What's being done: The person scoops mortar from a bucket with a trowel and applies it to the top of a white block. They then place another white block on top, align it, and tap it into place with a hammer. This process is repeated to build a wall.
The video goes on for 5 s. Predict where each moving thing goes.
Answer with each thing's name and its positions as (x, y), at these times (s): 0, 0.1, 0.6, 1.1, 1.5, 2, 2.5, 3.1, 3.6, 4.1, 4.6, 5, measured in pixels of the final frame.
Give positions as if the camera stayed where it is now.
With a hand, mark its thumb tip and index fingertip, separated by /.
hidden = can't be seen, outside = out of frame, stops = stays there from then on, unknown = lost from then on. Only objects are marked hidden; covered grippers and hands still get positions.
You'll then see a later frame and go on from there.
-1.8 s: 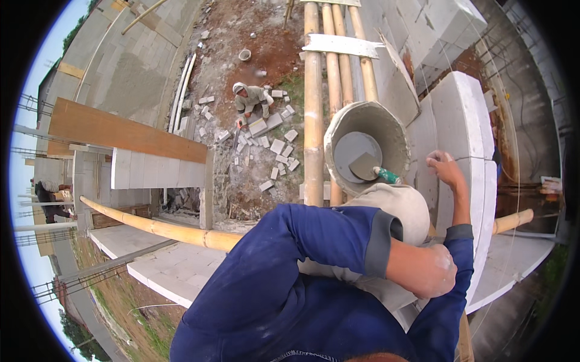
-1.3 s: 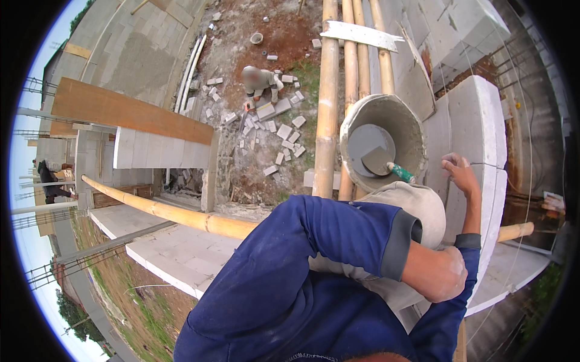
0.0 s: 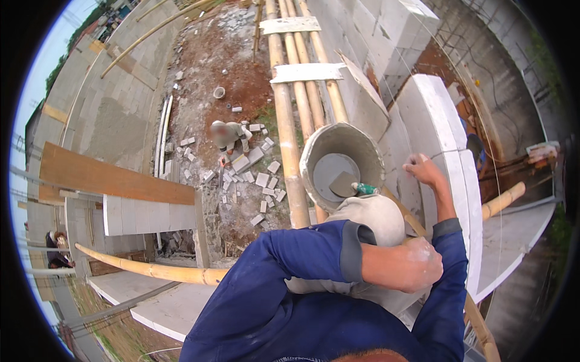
short white block: hidden hidden hidden hidden hidden hidden hidden (242, 172) (242, 172) (242, 172) (280, 169) (247, 199)
left hand: (417, 281)/(426, 270) (407, 284)/(433, 269) (405, 296)/(415, 278) (396, 294)/(420, 279) (393, 301)/(421, 283) (397, 199)/(407, 166) (249, 217)/(251, 215) (266, 243)/(268, 243) (264, 242)/(267, 242) (274, 221)/(258, 209) (258, 212)/(245, 200) (217, 242)/(191, 207)
right hand: (406, 167)/(410, 170) (402, 164)/(399, 153) (394, 159)/(398, 161) (391, 167)/(391, 160) (393, 169)/(394, 162) (396, 158)/(397, 155) (244, 137)/(245, 130) (269, 207)/(269, 209) (269, 201)/(269, 203) (270, 206)/(271, 202) (277, 204)/(276, 189) (358, 187)/(361, 183)

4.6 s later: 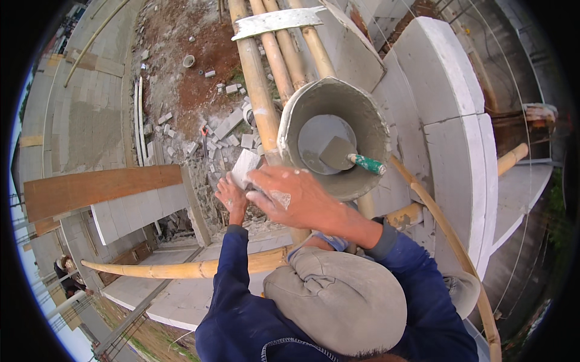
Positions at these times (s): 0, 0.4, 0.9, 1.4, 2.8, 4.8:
green-handled trowel: (349, 157) (344, 151) (333, 142) (350, 168) (323, 211) hidden
short white block: (246, 169) (211, 215) (306, 257) (326, 257) (291, 243) hidden
left hand: (244, 186)/(228, 174) (197, 247)/(159, 215) (257, 265)/(246, 226) (276, 259)/(295, 219) (282, 251)/(246, 179) unknown
right hand: (257, 198)/(255, 176) (358, 156)/(362, 150) (351, 155)/(351, 149) (387, 175)/(382, 166) (389, 240)/(380, 217) unknown

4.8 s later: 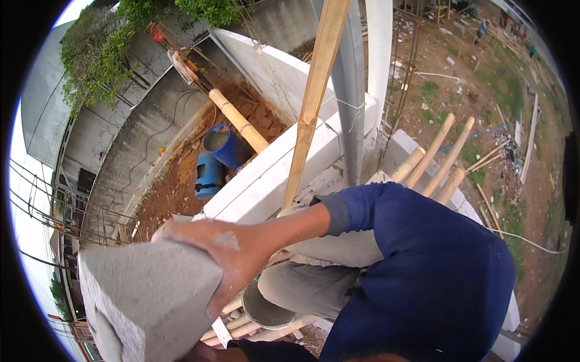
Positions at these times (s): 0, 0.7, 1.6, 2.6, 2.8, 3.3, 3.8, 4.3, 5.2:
short white block: (150, 299) (514, 32) (314, 23) (376, 81) (376, 85) (361, 71) (371, 84) (365, 79) (335, 107)
left hand: (156, 357)/(135, 337) (183, 177)/(180, 150) (210, 228)/(201, 218) (239, 198)/(229, 192) (248, 143)/(238, 137) (275, 89)/(261, 80) (282, 184)/(289, 188) (303, 137)/(297, 129) (325, 117)/(320, 107)

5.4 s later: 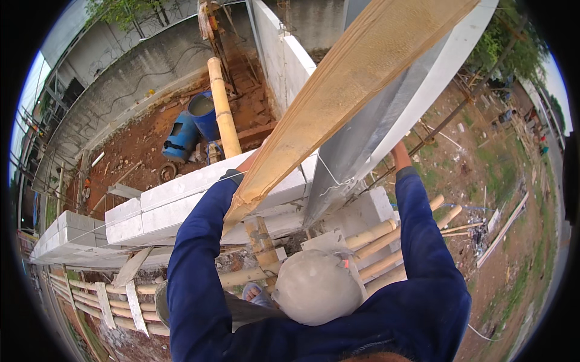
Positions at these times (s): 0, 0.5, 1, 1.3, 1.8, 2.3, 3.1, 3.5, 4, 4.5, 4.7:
short white block: (310, 165) (315, 170) (340, 135) stops
orange-handled hammer: (345, 262) (345, 262) (345, 262) (345, 262) (348, 265) (378, 176) (367, 224) (363, 240) hidden hidden hidden
left hand: (306, 152)/(305, 137) (307, 152)/(305, 137) (299, 144)/(302, 134) (295, 147)/(297, 137) (304, 154)/(306, 144) (304, 151)/(314, 135) (303, 149)/(308, 133) (299, 147)/(302, 129) (250, 177)/(250, 156) (197, 319)/(202, 292) (224, 361)/(225, 345)
right hand: (387, 119)/(376, 120) (376, 120)/(364, 123) (381, 135)/(368, 136) (362, 252)/(368, 256) (346, 280)/(356, 276) (386, 184)/(385, 188) (350, 180)/(355, 175) (357, 255)/(363, 252) (350, 276)/(355, 267) (333, 241)/(332, 235) (292, 239)/(290, 245)

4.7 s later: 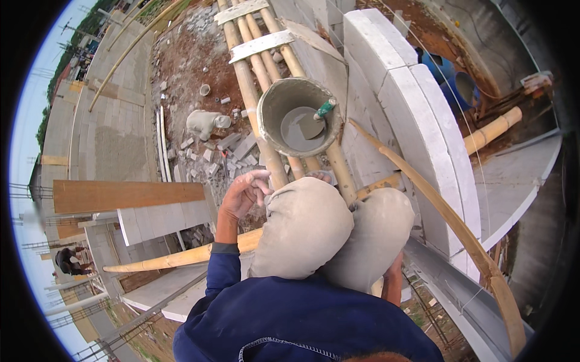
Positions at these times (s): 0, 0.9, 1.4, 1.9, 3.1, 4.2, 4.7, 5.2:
green-handled trowel: (316, 119) (318, 125) (318, 99) (315, 113) (397, 40) (423, 74) (347, 112) (326, 132)
gray mortar bucket: (299, 118) (302, 107) (308, 85) (312, 104) (320, 102) (320, 104) (325, 111) (326, 108)
left hand: (250, 176)/(270, 172) (278, 106)/(278, 86) (286, 78)/(289, 58) (287, 95)/(290, 74) (298, 91)/(298, 72) (297, 93)/(297, 74) (315, 94)/(319, 73) (318, 89)/(320, 71)
right hand: (396, 237)/(384, 230) (336, 127)/(333, 120) (327, 114)/(332, 108) (324, 125)/(332, 131) (397, 52)/(400, 61) (414, 101)/(424, 97) (356, 128)/(356, 116) (329, 144)/(338, 151)

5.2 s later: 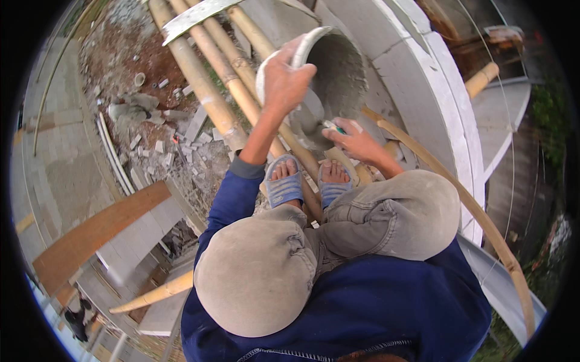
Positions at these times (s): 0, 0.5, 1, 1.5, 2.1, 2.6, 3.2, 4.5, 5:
green-handled trowel: (316, 116) (361, 90) (470, 127) (442, 58) (350, 86) (305, 107) (383, 50) (431, 22) (436, 29)
gray mortar bucket: (317, 88) (324, 86) (320, 87) (327, 88) (319, 87) (329, 89) (314, 80) (321, 80) (318, 81)
left hand: (311, 67)/(309, 39) (297, 66)/(294, 38) (291, 66)/(293, 40) (300, 69)/(302, 41) (288, 66)/(291, 38) (303, 69)/(303, 41) (281, 59)/(279, 33) (303, 57)/(298, 33) (290, 62)/(288, 38)
right hand: (327, 134)/(335, 138) (377, 122)/(373, 130) (465, 153)/(469, 152) (440, 94)/(447, 89) (367, 123)/(365, 118) (318, 130)/(318, 129) (401, 78)/(391, 84) (429, 43)/(437, 39) (431, 55)/(439, 53)

